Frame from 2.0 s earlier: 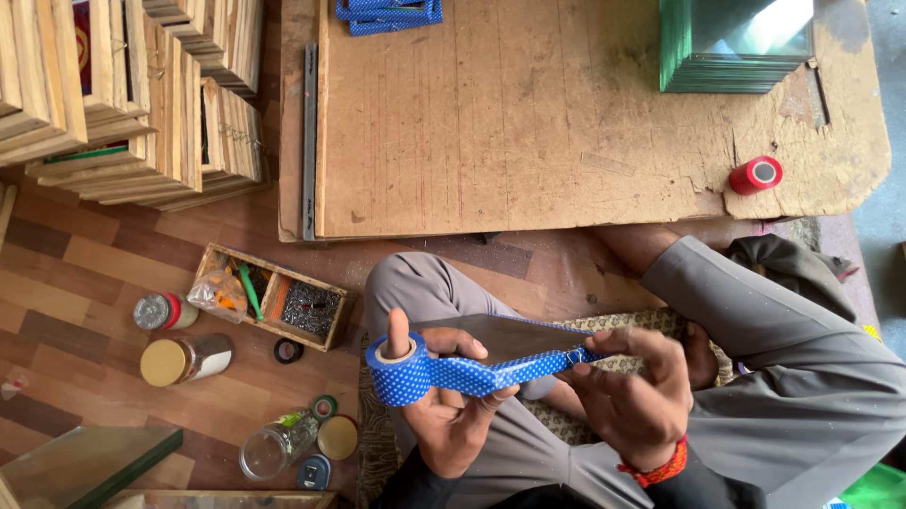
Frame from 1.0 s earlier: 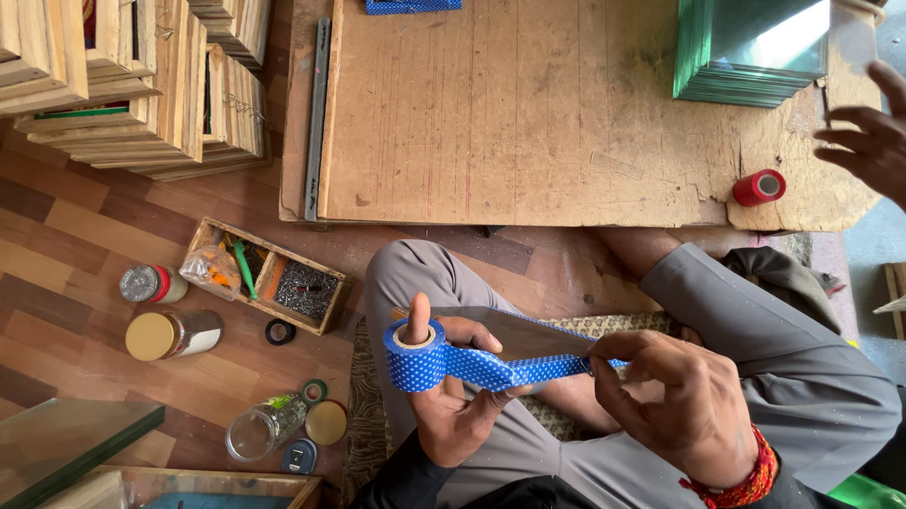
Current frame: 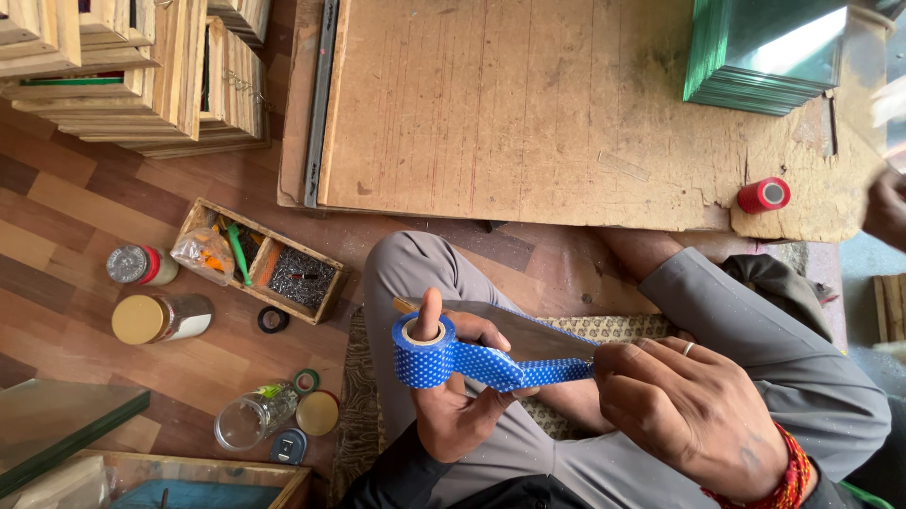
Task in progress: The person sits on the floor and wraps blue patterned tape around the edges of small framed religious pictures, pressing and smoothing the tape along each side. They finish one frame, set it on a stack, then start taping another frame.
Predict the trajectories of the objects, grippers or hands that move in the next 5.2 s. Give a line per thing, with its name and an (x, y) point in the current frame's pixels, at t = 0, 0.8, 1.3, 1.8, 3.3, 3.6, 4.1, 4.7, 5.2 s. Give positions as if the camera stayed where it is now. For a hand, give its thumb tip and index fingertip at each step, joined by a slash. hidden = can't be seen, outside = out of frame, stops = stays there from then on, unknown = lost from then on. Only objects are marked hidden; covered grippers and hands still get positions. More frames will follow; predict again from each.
blue patterned tape roll: (425, 351) (425, 347) (426, 344) (424, 345) (440, 336) (433, 334) (428, 330) (415, 322) (409, 315)
left hand: (525, 384)/(424, 292) (528, 385)/(427, 284) (527, 382)/(429, 282) (526, 383)/(429, 283) (531, 375)/(450, 277) (527, 380)/(443, 273) (529, 377)/(436, 270) (519, 372)/(423, 262) (516, 366)/(414, 257)
right hand: (609, 406)/(622, 383) (628, 413)/(603, 379) (607, 393)/(626, 371) (613, 386)/(639, 332) (635, 369)/(629, 353) (625, 370)/(635, 299) (611, 360)/(626, 321) (590, 345)/(619, 299) (567, 370)/(571, 341)

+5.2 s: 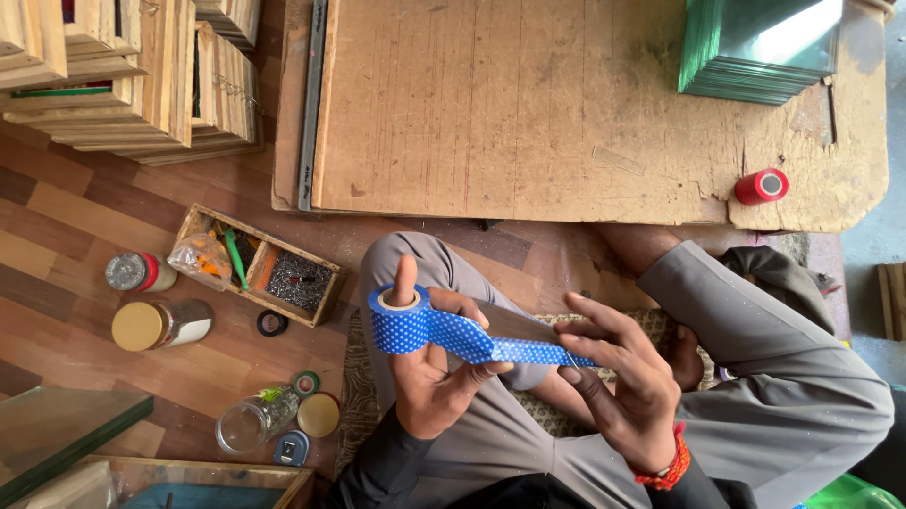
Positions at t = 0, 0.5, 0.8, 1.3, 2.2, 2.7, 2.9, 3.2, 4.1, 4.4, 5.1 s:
blue patterned tape roll: (399, 318) (494, 280) (470, 194) (478, 195) (552, 217) (555, 217) (552, 215) (550, 213) (516, 232) (512, 236) (506, 263)
purple framed picture with blue taped edges: (510, 331) (545, 323) (569, 296) (587, 298) (589, 331) (592, 329) (593, 332) (601, 325) (586, 321) (619, 331) (576, 328)
left hand: (507, 367)/(403, 260) (580, 356)/(516, 228) (497, 213)/(478, 207) (515, 215)/(483, 167) (588, 251)/(565, 185) (590, 251)/(568, 185) (586, 246)/(563, 182) (554, 227)/(561, 185) (559, 252)/(522, 203) (554, 255)/(517, 209) (538, 266)/(506, 235)
right hand: (561, 369)/(564, 341) (574, 365)/(589, 325) (616, 334)/(627, 310) (640, 335)/(646, 315) (682, 357)/(674, 342) (639, 345)/(634, 291) (584, 285)/(585, 239) (610, 266)/(607, 271) (600, 276)/(609, 254) (560, 304)/(574, 257) (572, 352)/(596, 301)

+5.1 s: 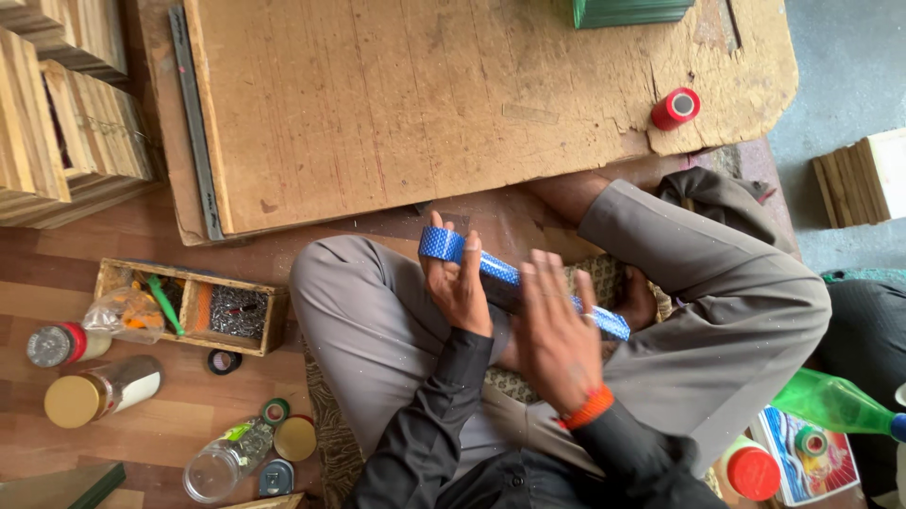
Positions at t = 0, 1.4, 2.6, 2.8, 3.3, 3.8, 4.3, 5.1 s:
blue patterned tape roll: (440, 245) (443, 262) (485, 181) (501, 174) (513, 198) (529, 204) (540, 206) (481, 205)
purple framed picture with blue taped edges: (521, 294) (538, 307) (597, 301) (586, 293) (595, 297) (597, 306) (605, 310) (565, 279)
left hand: (472, 240)/(434, 215) (475, 262)/(436, 231) (490, 200)/(495, 158) (533, 195)/(515, 143) (562, 225)/(520, 162) (572, 230)/(536, 162) (583, 233)/(547, 164) (541, 225)/(482, 161)
right hand: (522, 318)/(532, 263) (612, 350)/(622, 329) (645, 298)/(650, 281) (651, 283)/(651, 267) (661, 298)/(664, 275) (692, 300)/(679, 279) (620, 284)/(606, 223) (577, 245)/(591, 245)

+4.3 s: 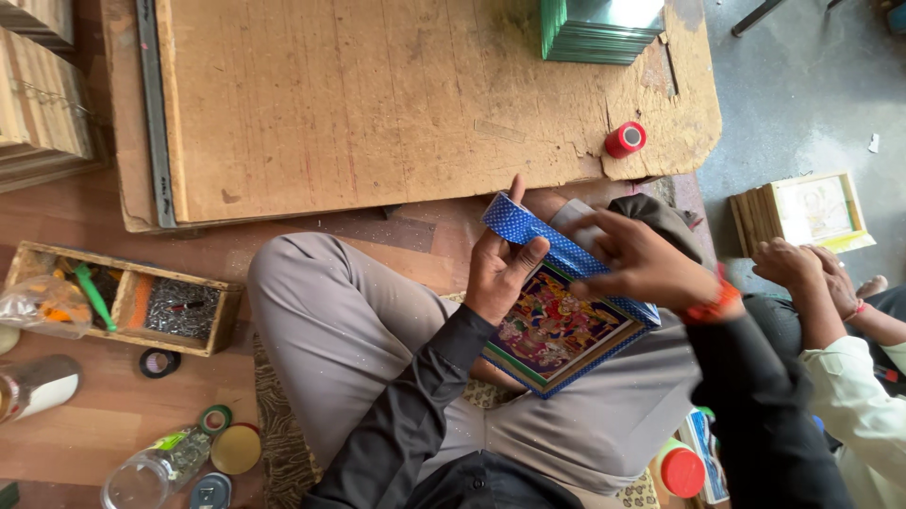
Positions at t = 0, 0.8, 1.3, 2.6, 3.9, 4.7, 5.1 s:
blue patterned tape roll: (507, 216) (454, 211) (453, 225) (407, 270) (410, 267) (449, 240) (453, 239)
purple framed picture with blue taped edges: (562, 317) (527, 287) (538, 285) (499, 319) (518, 316) (527, 305) (527, 315)
small clear glass strip: (499, 131) (499, 131) (499, 131) (496, 152) (486, 158) stops
left hand: (546, 243)/(514, 178) (508, 233)/(454, 170) (490, 239)/(450, 194) (495, 309)/(417, 235) (499, 303)/(420, 236) (482, 267)/(466, 221) (514, 294)/(463, 218)
right hand: (576, 293)/(564, 237) (538, 256)/(550, 256) (494, 286)/(504, 230) (504, 150)/(490, 121) (531, 209)/(539, 154) (508, 309)/(502, 273) (514, 326)/(515, 293)

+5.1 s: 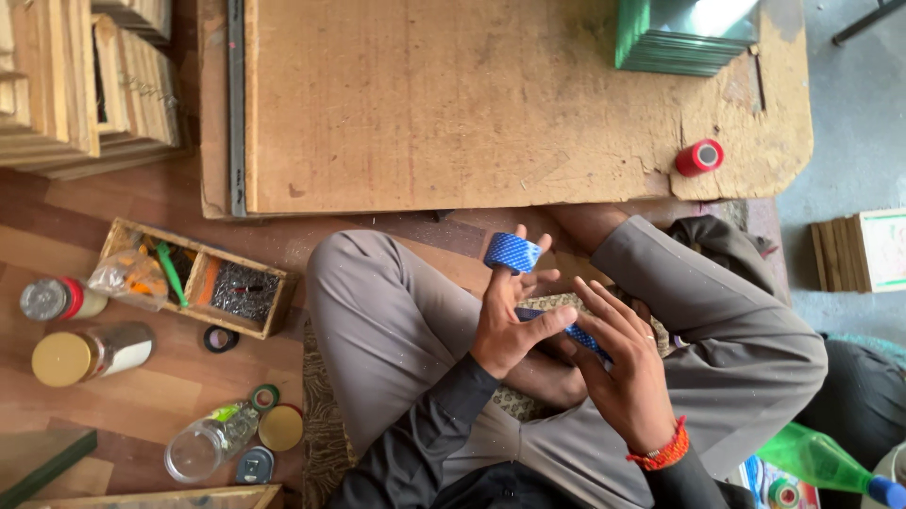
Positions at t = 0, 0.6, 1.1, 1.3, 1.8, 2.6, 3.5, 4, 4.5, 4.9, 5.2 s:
blue patterned tape roll: (511, 253) (501, 271) (497, 307) (497, 306) (508, 318) (290, 168) (283, 165) stops
purple framed picture with blue taped edges: (580, 336) (576, 367) (558, 385) (558, 385) (578, 387) (600, 339) outside outside stops
red picture in bare wooden frame: hidden hidden hidden hidden hidden outside outside outside outside outside (391, 51)
left hand: (568, 314)/(520, 228) (548, 338)/(501, 243) (509, 387)/(501, 285) (516, 390)/(498, 283) (535, 398)/(500, 288) (323, 191)/(287, 164) outside outside outside outside outside
right hand: (565, 345)/(568, 312) (611, 410)/(620, 382) (593, 454)/(615, 429) (595, 453)/(605, 424) (536, 413)/(538, 380) (645, 344)/(692, 329) (538, 183)/(538, 153) (543, 174)/(540, 164) (531, 140)/(531, 124) (637, 170)/(642, 152) (659, 110)/(686, 66)

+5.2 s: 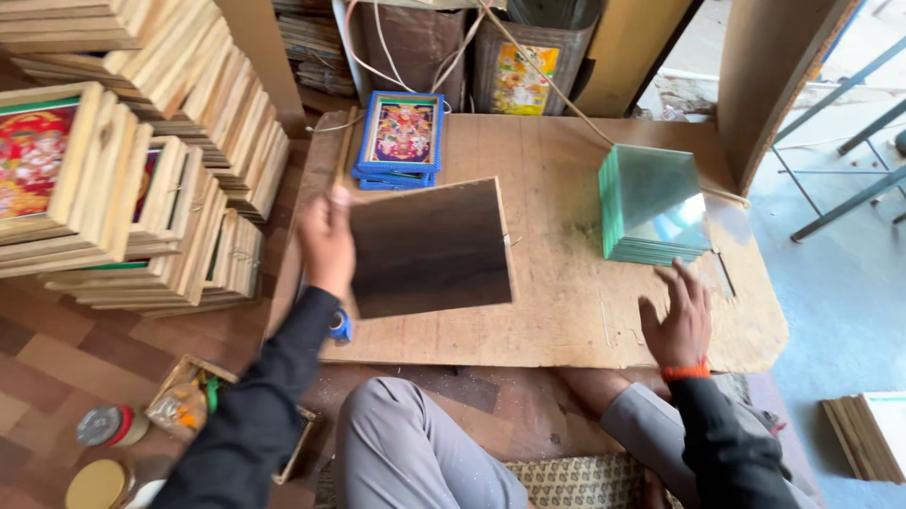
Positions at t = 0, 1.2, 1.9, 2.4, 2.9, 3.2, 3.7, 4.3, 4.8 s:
red picture in bare wooden frame: (429, 247) (500, 333) (500, 334) (500, 334) (498, 333) (490, 329) (502, 333) stops
clear glass pane: (661, 197) (582, 337) (498, 338) (500, 334) (499, 333) (491, 329) (502, 333) (511, 332) (509, 336)
left hand: (340, 189)/(345, 210) (438, 331)/(444, 319) (436, 369)/(439, 339) (440, 365)/(439, 338) (444, 348)/(437, 321) (450, 297)/(449, 274) (459, 286)/(464, 275) (468, 296)/(470, 283) (441, 308)/(448, 285)
right hand: (642, 298)/(658, 268) (591, 338)/(596, 325) (543, 404)/(545, 373) (544, 398)/(547, 378) (541, 399)/(545, 378) (528, 399)/(533, 379) (532, 403)/(540, 383) (547, 398)/(558, 382) (565, 395)/(592, 370)

